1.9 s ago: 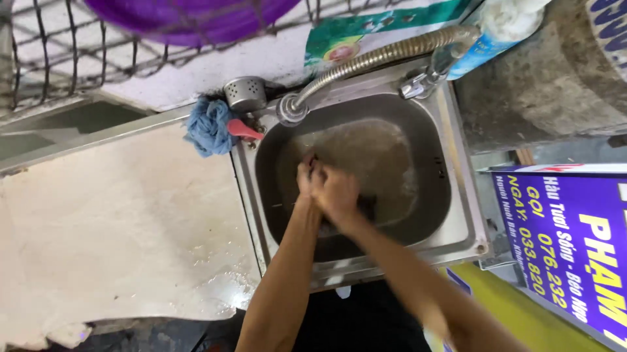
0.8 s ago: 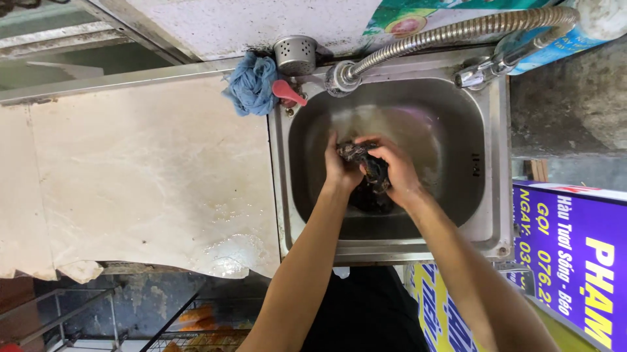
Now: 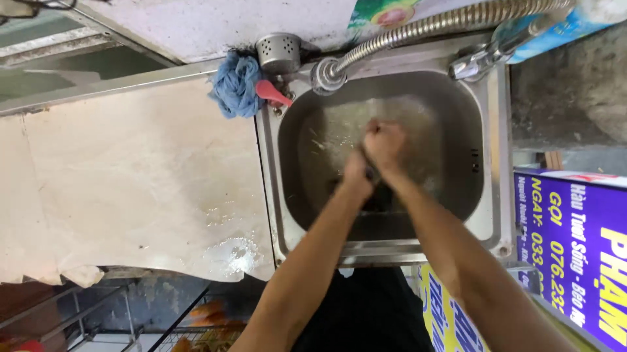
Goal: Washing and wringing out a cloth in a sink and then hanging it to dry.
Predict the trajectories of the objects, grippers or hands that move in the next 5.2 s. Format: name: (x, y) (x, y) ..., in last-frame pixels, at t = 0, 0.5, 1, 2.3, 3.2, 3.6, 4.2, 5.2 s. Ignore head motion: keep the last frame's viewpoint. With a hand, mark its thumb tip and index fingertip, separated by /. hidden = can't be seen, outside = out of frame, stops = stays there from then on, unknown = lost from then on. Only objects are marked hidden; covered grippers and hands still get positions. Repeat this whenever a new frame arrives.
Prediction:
dark patterned cloth with pink stripes: (368, 164) (370, 163) hidden (249, 213) (72, 204) (103, 180) stops
dark patterned cloth with pink stripes: (377, 198) (377, 198) (377, 198) (377, 198) (377, 198) (309, 230) (352, 238) (302, 321)
left hand: (358, 143)/(370, 136) (361, 136)/(375, 139) (367, 148)/(385, 145) (255, 197)/(252, 173) (82, 189)/(85, 165) (204, 185)/(199, 165) (342, 139)/(352, 148) (338, 204)/(336, 190)
right hand: (357, 138)/(359, 143) (376, 137)/(373, 141) (386, 142)/(380, 129) (283, 200)/(283, 172) (343, 181)/(359, 170) (351, 193)/(369, 188) (393, 182)/(386, 162) (368, 190)/(372, 175)

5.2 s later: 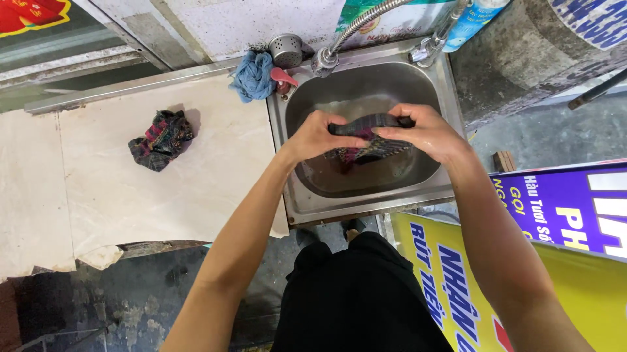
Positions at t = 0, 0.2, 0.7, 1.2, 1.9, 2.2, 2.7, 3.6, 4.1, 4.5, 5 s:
dark patterned cloth with pink stripes: (367, 137) (363, 139) (362, 114) (361, 144) (359, 136) (335, 138) (327, 134) (348, 122) (340, 127) (337, 144) (352, 112)
left hand: (360, 143)/(356, 137) (348, 130)/(340, 123) (338, 137)/(331, 135) (356, 179)/(354, 177) (350, 124)/(364, 121) (333, 123)/(342, 121) (329, 129)/(337, 125) (347, 135)/(337, 124) (340, 133)/(351, 130) (330, 137)/(338, 129) (316, 127)/(331, 133)
right hand: (382, 131)/(383, 125) (386, 119)/(392, 109) (398, 127)/(397, 118) (384, 176)/(377, 172) (372, 133)/(372, 129) (318, 137)/(323, 127) (335, 113)/(340, 123) (363, 127)/(360, 108) (343, 141)/(353, 147) (342, 116)/(345, 130) (376, 106)/(379, 96)

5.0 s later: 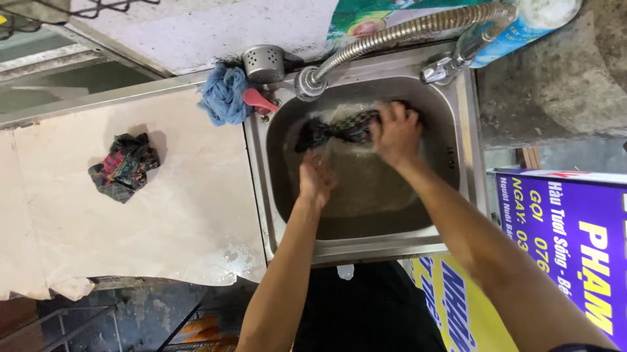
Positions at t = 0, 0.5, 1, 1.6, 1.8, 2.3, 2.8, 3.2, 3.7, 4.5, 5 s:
dark patterned cloth with pink stripes: (348, 128) (355, 161) (353, 160) (331, 168) (348, 168) (356, 154) (355, 153) (358, 147) (340, 164) (352, 133) (361, 162)
left hand: (305, 147)/(324, 149) (313, 144)/(338, 141) (344, 146)/(355, 137) (325, 143)/(337, 147) (326, 145)/(334, 142) (317, 151)/(316, 148) (343, 145)/(341, 134) (344, 136)/(344, 127) (336, 142)/(331, 134) (314, 159)/(307, 155) (348, 213)/(345, 209)
right hand: (374, 125)/(378, 112) (367, 150)/(354, 144) (338, 167)/(348, 174) (334, 150)/(340, 158) (349, 118)/(353, 128) (342, 182)/(336, 147) (351, 166)/(350, 143) (348, 162)/(358, 134) (355, 164)/(373, 150) (386, 155)/(375, 139) (384, 209)/(385, 204)

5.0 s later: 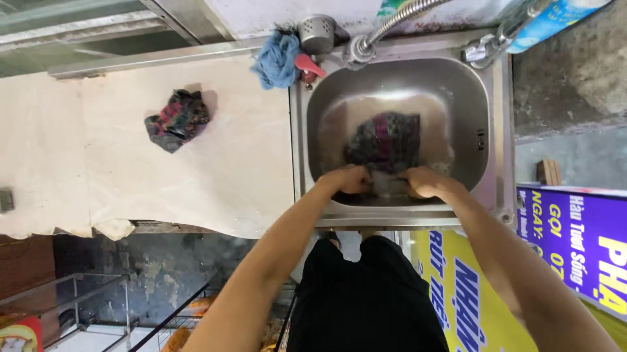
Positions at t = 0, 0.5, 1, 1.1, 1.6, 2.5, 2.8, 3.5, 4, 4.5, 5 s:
dark patterned cloth with pink stripes: (385, 143) (400, 129) (403, 97) (400, 97) (382, 118) (397, 133) (375, 86) (394, 123) (404, 119) (407, 116) (203, 114)
left hand: (368, 189)/(365, 186) (401, 115)/(400, 67) (374, 96)/(395, 66) (395, 104)/(417, 66) (345, 111)/(371, 109) (390, 128)/(386, 114) (391, 87)/(392, 109) (407, 138)/(398, 145) (396, 106)/(397, 95) (406, 110)/(404, 96) (204, 126)/(190, 96)
right hand: (403, 189)/(404, 186) (396, 111)/(399, 95) (440, 121)/(448, 113) (383, 142)/(415, 97) (402, 111)/(395, 81) (392, 119)/(390, 135) (390, 149)/(406, 118) (410, 114)/(394, 102) (398, 143)/(408, 144) (402, 134)/(409, 137) (375, 157)/(376, 140)

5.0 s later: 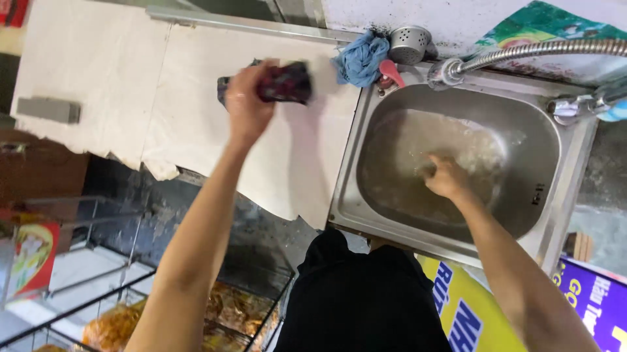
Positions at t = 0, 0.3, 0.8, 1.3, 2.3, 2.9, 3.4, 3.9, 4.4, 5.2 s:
dark patterned cloth with pink stripes: (279, 83) (252, 78) (253, 79) (258, 82) (261, 81) (262, 79) (274, 75) stops
round metal drain stopper: (428, 171) (418, 166) (434, 161) (459, 147) (461, 139) (468, 148) (476, 130) stops
flexible metal faucet hose with spray head: (446, 73) (446, 73) (446, 73) (446, 73) (446, 73) (446, 73) (446, 73) (434, 90) (440, 112) (458, 167)
left hand: (275, 95)/(273, 63) (270, 111)/(242, 69) (270, 105)/(244, 72) (271, 105)/(244, 76) (270, 104)/(243, 77) (272, 101)/(243, 75) (325, 77)/(300, 44) (445, 88)/(446, 76) (435, 112)/(444, 93) (404, 149)/(409, 152)
right hand: (420, 173)/(425, 157) (417, 176)/(423, 155) (430, 168)/(444, 160) (463, 150)/(472, 141) (464, 137)/(466, 130) (455, 151)/(471, 141) (488, 116)/(497, 104) (509, 93)/(554, 46) (440, 112)/(441, 89) (448, 166)/(445, 160)

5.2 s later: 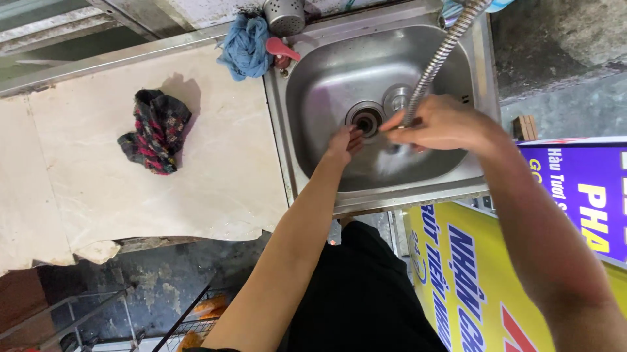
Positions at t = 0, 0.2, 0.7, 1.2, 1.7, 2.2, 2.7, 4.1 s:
dark patterned cloth with pink stripes: (130, 146) (130, 146) (130, 146) (130, 146) (130, 146) (175, 117) (324, 121) (322, 165)
dark patterned cloth with pink stripes: (160, 129) (160, 129) (160, 129) (160, 129) (160, 129) (220, 115) (358, 132) (335, 154)
round metal drain stopper: (398, 100) (398, 100) (398, 100) (398, 100) (360, 127) (360, 132) hidden hidden
flexible metal faucet hose with spray head: (402, 132) (360, 135) (364, 97) (375, 97) stops
left hand: (350, 124)/(355, 125) (354, 111)/(366, 113) (353, 100)/(353, 97) (330, 100)/(337, 101) (245, 118)/(235, 99) (237, 137)/(219, 133) (281, 119)/(265, 100) (264, 139)/(240, 118)
right hand: (392, 136)/(386, 130) (361, 129)/(351, 121) (364, 104)/(359, 83) (363, 106)/(363, 96) (369, 127)/(374, 115) (367, 124)/(368, 114) (369, 116)/(373, 106) (336, 150)/(334, 142)

